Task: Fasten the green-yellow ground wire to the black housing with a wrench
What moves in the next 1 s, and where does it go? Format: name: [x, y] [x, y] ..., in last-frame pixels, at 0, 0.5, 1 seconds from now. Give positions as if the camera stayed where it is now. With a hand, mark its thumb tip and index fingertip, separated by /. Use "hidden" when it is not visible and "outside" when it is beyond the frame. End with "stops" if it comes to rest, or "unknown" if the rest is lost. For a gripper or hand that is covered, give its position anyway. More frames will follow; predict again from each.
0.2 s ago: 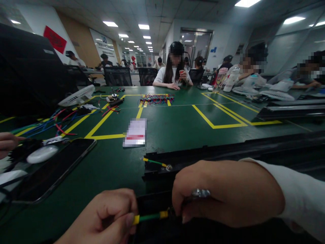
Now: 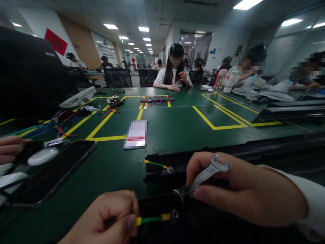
silver open-end wrench: [202, 178] [207, 208] [205, 207]
right hand: [193, 191]/[190, 194] [196, 213]/[193, 217] [196, 210]/[190, 218]

